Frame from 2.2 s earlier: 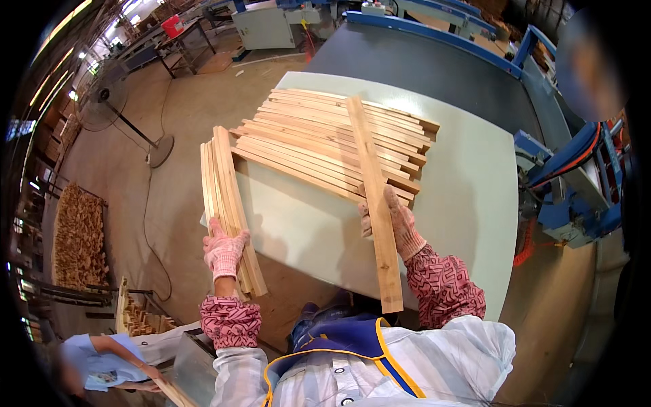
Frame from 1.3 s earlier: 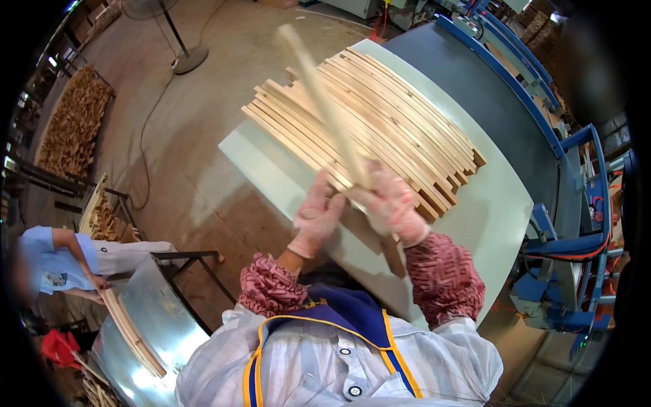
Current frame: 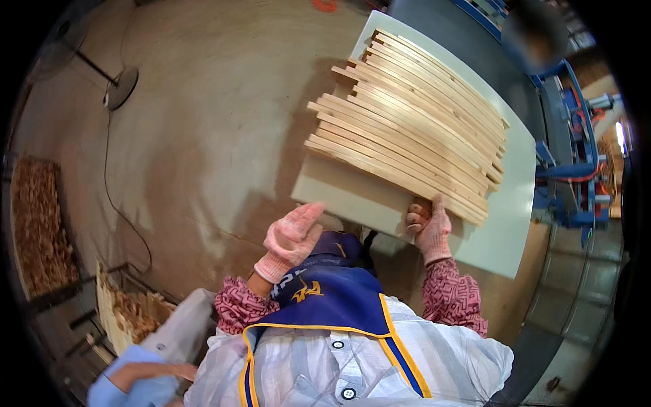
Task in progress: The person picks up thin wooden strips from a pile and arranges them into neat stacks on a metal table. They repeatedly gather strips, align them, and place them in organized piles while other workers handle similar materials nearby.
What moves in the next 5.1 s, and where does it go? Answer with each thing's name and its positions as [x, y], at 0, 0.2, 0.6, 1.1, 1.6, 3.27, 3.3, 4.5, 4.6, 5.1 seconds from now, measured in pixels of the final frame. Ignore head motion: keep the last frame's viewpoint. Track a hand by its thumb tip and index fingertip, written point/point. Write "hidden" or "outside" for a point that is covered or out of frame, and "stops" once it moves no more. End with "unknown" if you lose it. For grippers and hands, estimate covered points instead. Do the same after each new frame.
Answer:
wide row of aligned wooden strips: [412, 127] [412, 127] [410, 136] [419, 150] [447, 142] [448, 22] stops
left hand: [319, 227]/[322, 207] [275, 202]/[277, 185] [273, 100]/[280, 85] [361, 54]/[392, 25] [383, 70]/[419, 67] [311, 55]/[317, 60] [319, 58]/[326, 63] [420, 288]/[451, 280] [425, 286]/[456, 276] [438, 274]/[465, 257]
right hand: [442, 192]/[424, 200] [441, 193]/[426, 203] [441, 190]/[424, 201] [438, 222]/[434, 242] [439, 188]/[451, 189] [305, 48]/[308, 61] [304, 54]/[307, 67] [196, 270]/[196, 270] [200, 294]/[202, 295] [263, 333]/[262, 331]

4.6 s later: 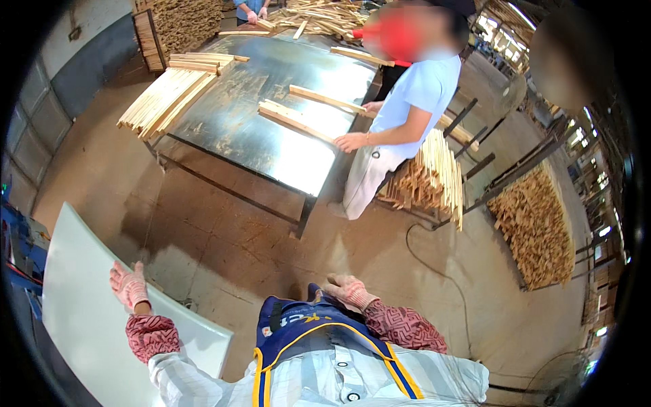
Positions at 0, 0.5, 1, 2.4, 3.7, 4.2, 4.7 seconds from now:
small bundle of wooden strips: [298, 122] [298, 122] [298, 122] [210, 99] [199, 102] [186, 87] [183, 93]
left hand: [139, 266]/[115, 263] [130, 270]/[108, 275] [129, 289]/[106, 290] [206, 132]/[195, 124] [182, 135]/[188, 131] [181, 131]/[178, 117] [181, 128]/[177, 116]
right hand: [327, 289]/[329, 281] [276, 248]/[279, 244] [240, 197]/[246, 199] [230, 152]/[236, 156] [197, 154]/[207, 158] [203, 151]/[213, 154] [206, 152]/[215, 157]

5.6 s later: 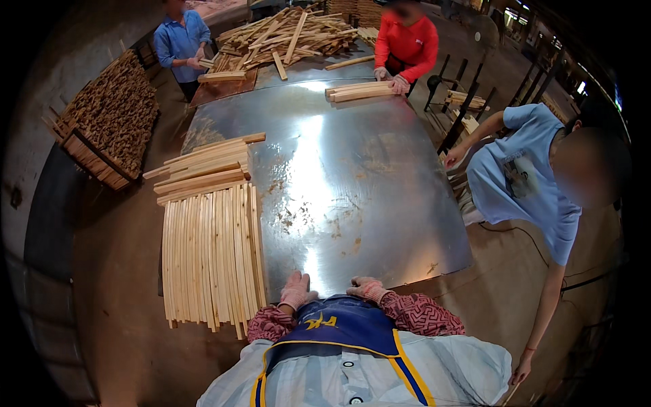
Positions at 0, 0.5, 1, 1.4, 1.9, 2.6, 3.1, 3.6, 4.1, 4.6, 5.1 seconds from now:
left hand: [316, 291]/[306, 278] [312, 297]/[304, 283] [312, 297]/[304, 282] [311, 298]/[304, 284] [311, 297]/[304, 284] [310, 298]/[302, 283] [309, 299]/[303, 284] [311, 298]/[303, 283] [274, 197]/[254, 170] [316, 287]/[303, 268] [310, 294]/[298, 277]
right hand: [348, 292]/[354, 287] [354, 293]/[359, 288] [358, 291]/[361, 288] [358, 290]/[361, 287] [357, 289]/[360, 288] [357, 287]/[358, 287] [354, 287]/[358, 285] [356, 287]/[358, 287] [356, 288]/[359, 286] [362, 292]/[364, 289] [361, 292]/[363, 289]

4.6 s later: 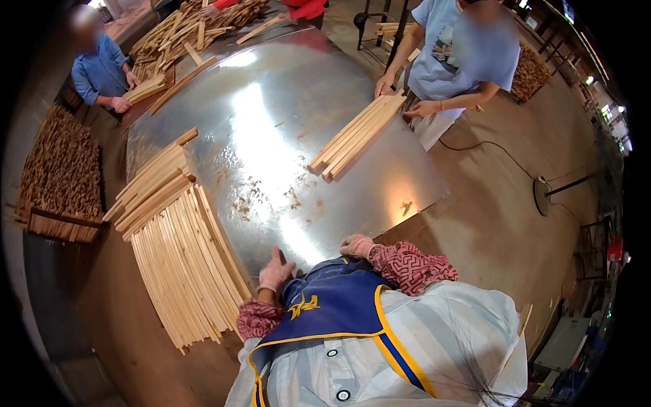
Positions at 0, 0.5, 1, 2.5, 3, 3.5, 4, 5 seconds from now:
left hand: [293, 264]/[275, 248] [292, 272]/[275, 258] [291, 275]/[273, 259] [284, 286]/[283, 271] [289, 284]/[274, 266] [295, 279]/[275, 265] [293, 282]/[277, 263] [367, 265]/[360, 251]
right hand: [341, 252]/[343, 248] [341, 253]/[343, 248] [305, 143]/[311, 128] [342, 251]/[343, 244] [341, 249]/[341, 244] [352, 244]/[355, 241] [346, 243]/[346, 236] [415, 270]/[415, 267]

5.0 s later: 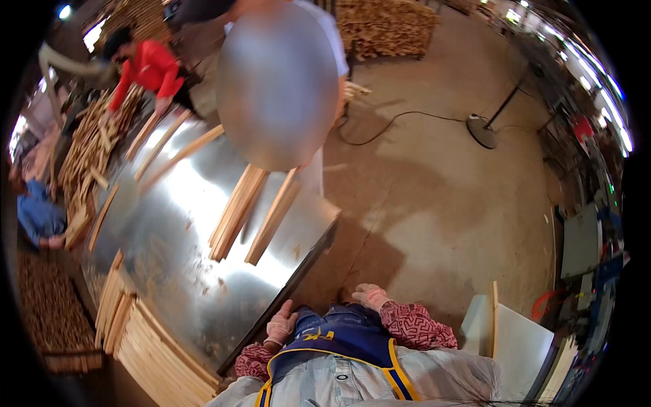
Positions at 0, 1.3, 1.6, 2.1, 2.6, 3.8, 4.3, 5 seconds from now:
left hand: [297, 313]/[288, 302] [401, 147]/[392, 146] [402, 100]/[391, 97] [352, 44]/[346, 49] [359, 52]/[349, 53] [281, 19]/[274, 23] [254, 28]/[247, 31] [227, 34]/[224, 39]
right hand: [353, 297]/[356, 291] [456, 177]/[455, 180] [455, 122]/[456, 125] [425, 83]/[424, 88] [393, 57]/[392, 60] [291, 33]/[293, 35] [257, 37]/[258, 39] [220, 45]/[219, 48]

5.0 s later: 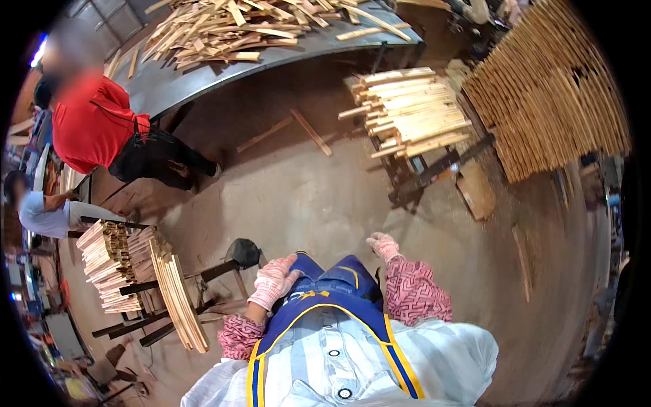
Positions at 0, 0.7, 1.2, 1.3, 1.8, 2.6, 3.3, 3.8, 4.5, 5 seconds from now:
thin wooden strip: hidden hidden hidden hidden [244, 55] [250, 40] [245, 42] [184, 72] [230, 34] [258, 27]
flat wooden strip: hidden [234, 14] [234, 14] [234, 14] [234, 14] [270, 12] [257, 16] [172, 10] hidden hidden
flat wooden strip: hidden hidden hidden hidden hidden outside outside outside outside [276, 3]
left hand: [298, 274]/[293, 258] [281, 121]/[274, 112] [276, 91]/[265, 93] [276, 83]/[265, 87] [272, 58]/[268, 62] [273, 51]/[267, 54] [267, 53]/[261, 55] [232, 81]/[221, 84] [247, 61]/[240, 60] [270, 40]/[267, 43]
right hand: [366, 241]/[371, 237] [337, 129]/[334, 126] [283, 40]/[279, 34] [283, 42]/[277, 36] [247, 38]/[250, 39] [311, 24]/[288, 35] [287, 45]/[290, 54] [184, 19]/[187, 25] [280, 12]/[282, 11] [285, 30]/[283, 33]

